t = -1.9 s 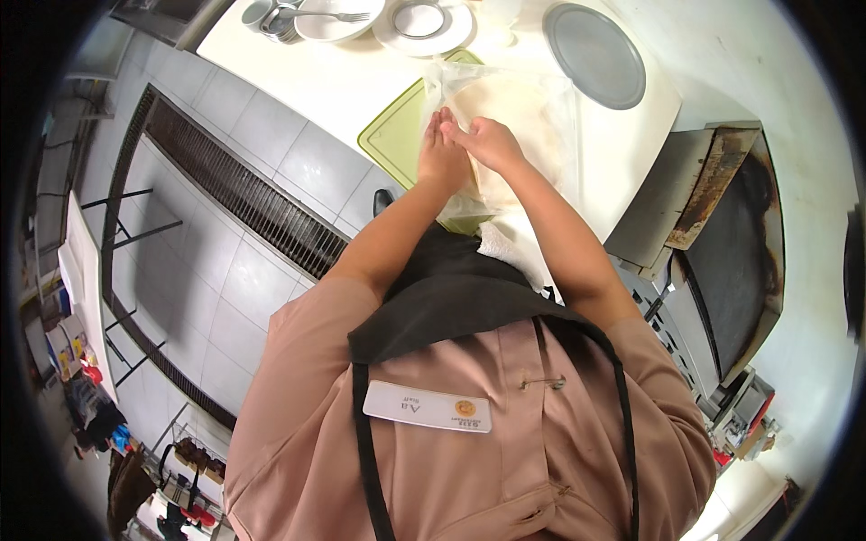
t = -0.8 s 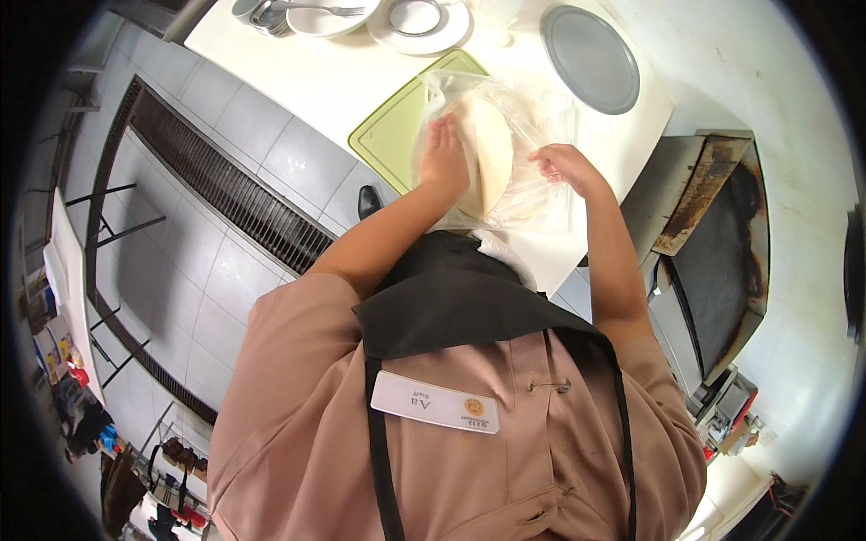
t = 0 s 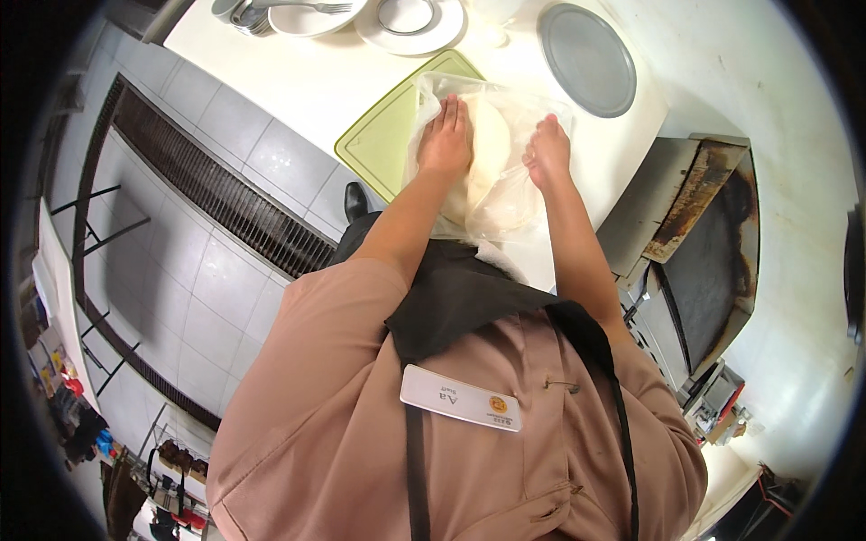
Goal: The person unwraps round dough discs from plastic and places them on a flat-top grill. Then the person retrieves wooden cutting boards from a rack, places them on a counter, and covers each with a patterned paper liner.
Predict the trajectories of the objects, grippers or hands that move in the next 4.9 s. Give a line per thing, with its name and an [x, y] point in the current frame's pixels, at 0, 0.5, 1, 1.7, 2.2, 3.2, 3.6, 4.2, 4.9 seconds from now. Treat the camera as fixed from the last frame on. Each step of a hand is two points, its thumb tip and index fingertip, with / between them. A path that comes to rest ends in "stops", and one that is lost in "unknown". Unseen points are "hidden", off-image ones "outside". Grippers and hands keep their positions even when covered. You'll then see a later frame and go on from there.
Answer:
round dough disc: [495, 157] [498, 167] [501, 171] [509, 173] [515, 189] [524, 211] [529, 224] [538, 249] [549, 273]
clear plastic sheet: [517, 168] [517, 183] [513, 191] [513, 191] [514, 201] [526, 220] [522, 231] [525, 258] [540, 282]
left hand: [462, 131]/[459, 101] [462, 137]/[464, 107] [489, 126]/[492, 102] [484, 124]/[489, 99] unknown
right hand: [549, 117]/[533, 126] [563, 177]/[556, 183] [526, 125]/[534, 135] [562, 174]/[571, 198] [579, 223]/[583, 245] [578, 241]/[567, 245] [585, 246]/[565, 263] [592, 293]/[573, 314] [611, 326]/[588, 349]

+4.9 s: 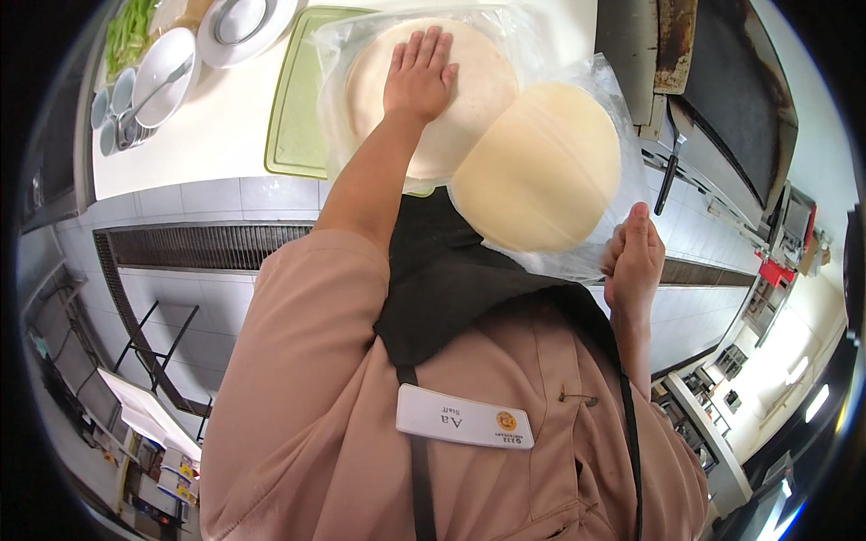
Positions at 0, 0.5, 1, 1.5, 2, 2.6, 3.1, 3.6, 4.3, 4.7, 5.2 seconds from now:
round dough disc: [539, 168] [615, 219] [538, 138] [405, 127] [456, 102] [469, 100] [527, 74] [658, 52] [593, 87] [660, 189] [778, 160]
clear plastic sheet: [552, 173] [634, 222] [540, 104] [410, 130] [441, 72] [406, 85] [351, 125] [364, 112] stops
left hand: [451, 65]/[446, 34] [452, 67]/[444, 36] [362, 86]/[410, 94] [345, 129]/[367, 129] [431, 91]/[452, 100] [320, 81]/[334, 86] [240, 126]/[253, 129] [247, 114]/[208, 109] [551, 146]/[562, 110] [614, 252]/[650, 238] [554, 193]/[557, 174]
right hand: [646, 204]/[627, 242] [743, 255]/[719, 282] [466, 295]/[512, 268] [414, 167]/[420, 138] [454, 139]/[468, 88] [548, 73]/[525, 71] [644, 25]/[617, 22] outside [564, 97]/[518, 110] [667, 161]/[626, 138] [783, 139]/[767, 115]

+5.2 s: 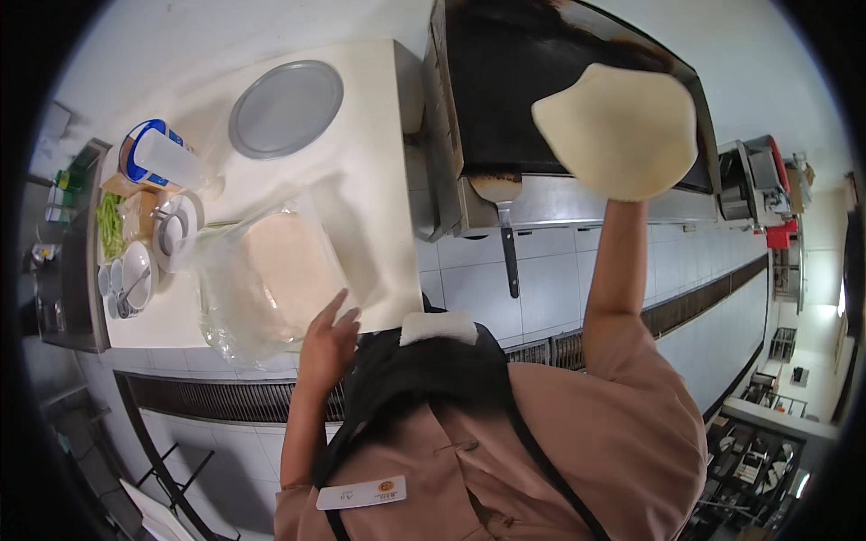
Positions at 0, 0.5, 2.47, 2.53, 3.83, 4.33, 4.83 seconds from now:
round dough disc: [618, 131] [504, 84] [517, 82] stops
clear plastic sheet: [244, 298] [244, 298] [484, 514] [465, 506] hidden hidden hidden
clear plastic sheet: [290, 268] [290, 268] [290, 268] [290, 268] [285, 272] [306, 260] [300, 260]
left hand: [355, 329]/[355, 313] [357, 345]/[353, 335] [487, 505]/[481, 509] [477, 508]/[475, 512] [258, 353]/[258, 360] [253, 340]/[258, 342] [249, 333]/[252, 331]
right hand: [598, 102]/[587, 94] [477, 93]/[490, 63] [500, 427]/[486, 418] [499, 425]/[484, 416] [260, 330]/[268, 315] [281, 294]/[281, 290] [252, 302]/[263, 301]

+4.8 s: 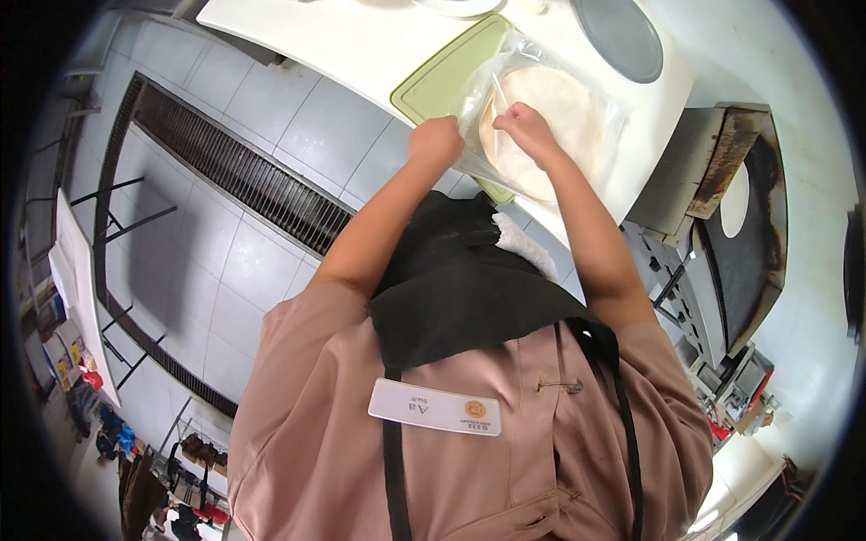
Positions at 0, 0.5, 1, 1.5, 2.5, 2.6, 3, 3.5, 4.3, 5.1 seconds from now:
round dough disc: [541, 130] [543, 133] [549, 137] [546, 137] [550, 143] [550, 144] [547, 140] [544, 137] [543, 136] [557, 141]
clear plastic sheet: [544, 130] [559, 133] [564, 136] [560, 137] [568, 144] [567, 145] [563, 139] [564, 137] [561, 137] [581, 150]
left hand: [452, 133]/[450, 134] [440, 131]/[438, 131] [519, 147]/[501, 128] [493, 140]/[492, 136] [507, 144]/[498, 132] [504, 144]/[495, 134] [470, 120]/[482, 124] [529, 146]/[530, 134] [508, 150]/[504, 112] [539, 132]/[540, 104]
right hand: [500, 117]/[508, 127] [563, 112]/[553, 125] [521, 121]/[524, 124] [521, 125]/[521, 127] [522, 113]/[515, 122] [523, 110]/[513, 117] [493, 128]/[499, 128] [542, 96]/[528, 116] [543, 104]/[547, 126] [609, 143]/[608, 147]

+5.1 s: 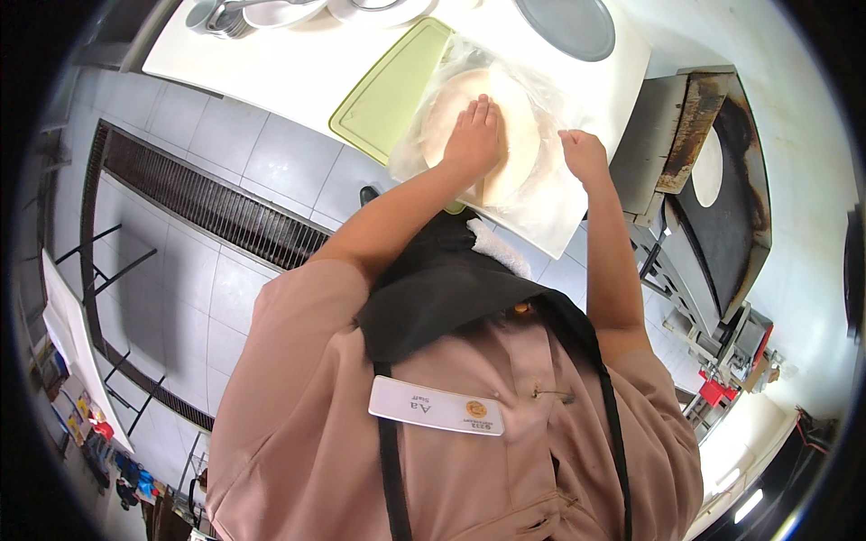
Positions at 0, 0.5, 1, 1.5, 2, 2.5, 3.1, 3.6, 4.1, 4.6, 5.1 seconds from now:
round dough disc: [509, 138] [512, 139] [538, 142] [580, 155] [608, 157] [628, 154] [553, 126] [508, 127] [608, 260] [621, 351] [592, 362]
clear plastic sheet: [530, 146] [533, 147] [552, 146] [590, 158] [619, 159] [639, 157] [564, 128] [507, 141] [632, 270] [646, 366] [688, 386]
right hand: [563, 132]/[563, 137] [534, 110]/[530, 140] [608, 125]/[610, 157] [666, 143]/[664, 176] [696, 136]/[696, 172] [712, 120]/[706, 152] [490, 193]/[505, 182] [520, 139]/[515, 136] [651, 289]/[643, 252] [651, 357]/[647, 326] [623, 361]/[612, 337]

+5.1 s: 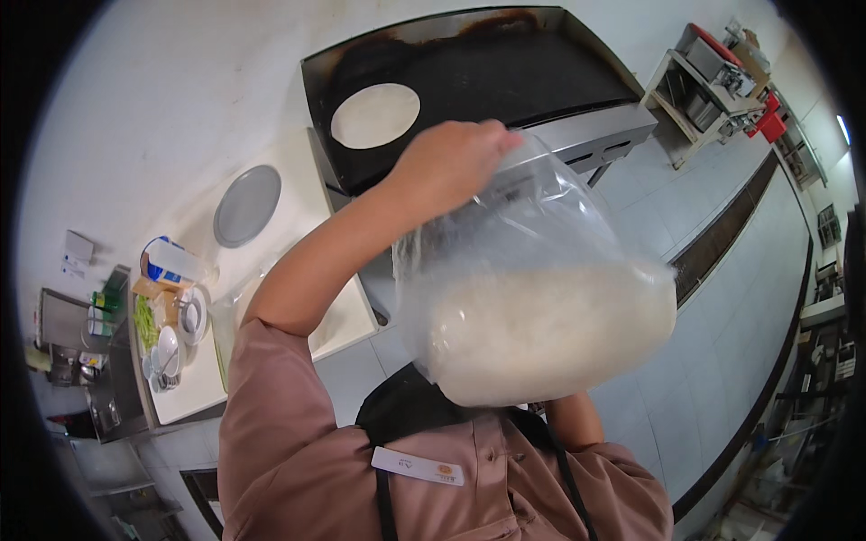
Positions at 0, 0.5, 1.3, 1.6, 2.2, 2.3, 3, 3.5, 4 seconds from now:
round dough disc: [544, 333] [545, 303] [534, 97] [501, 37] [463, 87] [454, 83] stops
clear plastic sheet: [514, 250] [484, 166] [264, 296] [332, 402] [385, 422] [382, 372] [435, 471] [529, 528] hidden
left hand: [510, 142]/[488, 151] [421, 79]/[401, 90] [163, 348]/[183, 361] [222, 470]/[241, 475] [296, 465]/[297, 460] [374, 374]/[363, 364] [452, 481]/[443, 478] [530, 518]/[544, 517] [511, 528]/[521, 536]
right hand: [552, 298]/[521, 296] [552, 279]/[526, 280] [537, 62]/[521, 72] [487, 47]/[484, 19] [431, 94]/[423, 70] [412, 129]/[383, 95] [452, 408]/[422, 416] [497, 280]/[498, 271] [366, 387]/[368, 378]

